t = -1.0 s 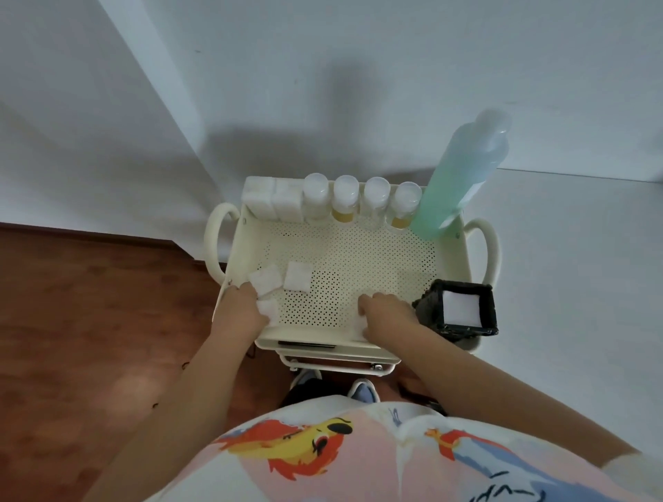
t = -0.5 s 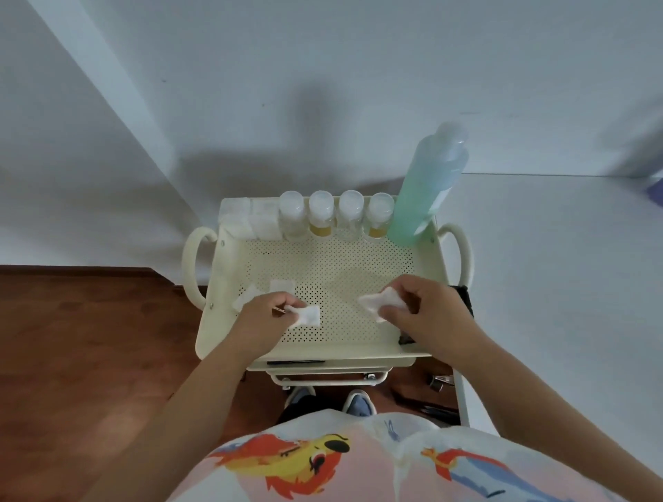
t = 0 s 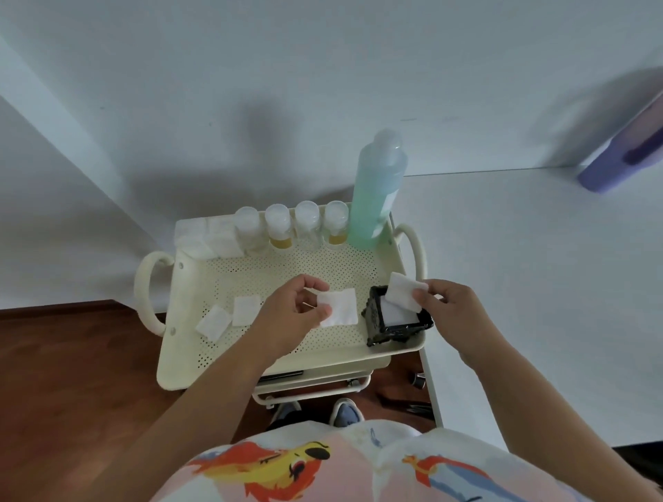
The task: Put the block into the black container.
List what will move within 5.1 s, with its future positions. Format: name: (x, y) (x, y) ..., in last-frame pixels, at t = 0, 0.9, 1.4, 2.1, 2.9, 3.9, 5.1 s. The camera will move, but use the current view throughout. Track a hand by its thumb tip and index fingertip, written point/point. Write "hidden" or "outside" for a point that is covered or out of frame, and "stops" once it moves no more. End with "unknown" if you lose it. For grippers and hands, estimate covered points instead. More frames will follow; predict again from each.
white square pad: (338, 307) (391, 304) (395, 303) (396, 305) (397, 307) (397, 307) hidden
white square pad: (213, 323) (213, 323) (213, 323) (213, 323) (223, 338) (304, 294) (350, 284)
white square pad: (247, 311) (247, 311) (247, 311) (247, 311) (243, 316) (388, 282) (395, 309)
left hand: (328, 308)/(329, 292) (380, 303)/(377, 287) (393, 327)/(390, 312) (232, 315)/(228, 297) (220, 346)/(225, 334) (299, 298)/(299, 286) (341, 296)/(350, 283)
right hand: (417, 290)/(406, 287) (404, 290)/(401, 290) (405, 298)/(408, 295) (325, 286)/(318, 279) (254, 323)/(242, 300) (390, 278)/(386, 274) (400, 303)/(404, 286)

